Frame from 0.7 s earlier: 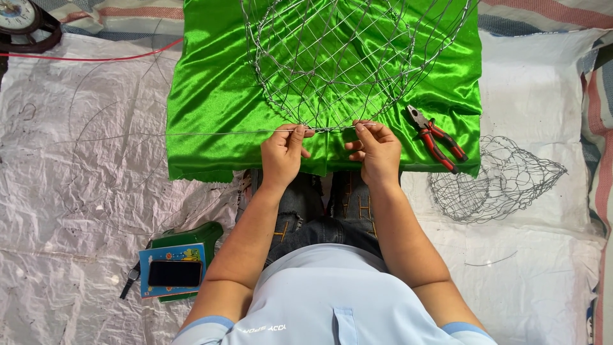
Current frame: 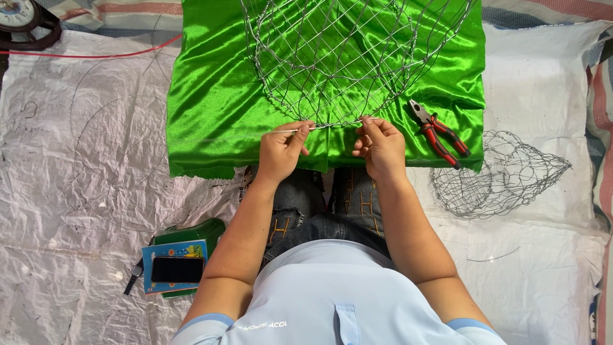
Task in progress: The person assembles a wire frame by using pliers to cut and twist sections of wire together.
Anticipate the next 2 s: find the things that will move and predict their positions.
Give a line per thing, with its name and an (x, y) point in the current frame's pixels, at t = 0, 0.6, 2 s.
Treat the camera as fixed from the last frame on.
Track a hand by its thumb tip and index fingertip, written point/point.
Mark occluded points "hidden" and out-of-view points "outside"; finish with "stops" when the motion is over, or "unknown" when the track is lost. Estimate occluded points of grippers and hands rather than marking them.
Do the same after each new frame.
long thin wire strand: (218, 138) (217, 143) (242, 119)
left hand: (306, 128)/(313, 128) (302, 131)/(310, 130) (289, 114)/(296, 117)
right hand: (366, 119)/(364, 123) (364, 120)/(363, 124) (424, 112)/(424, 110)

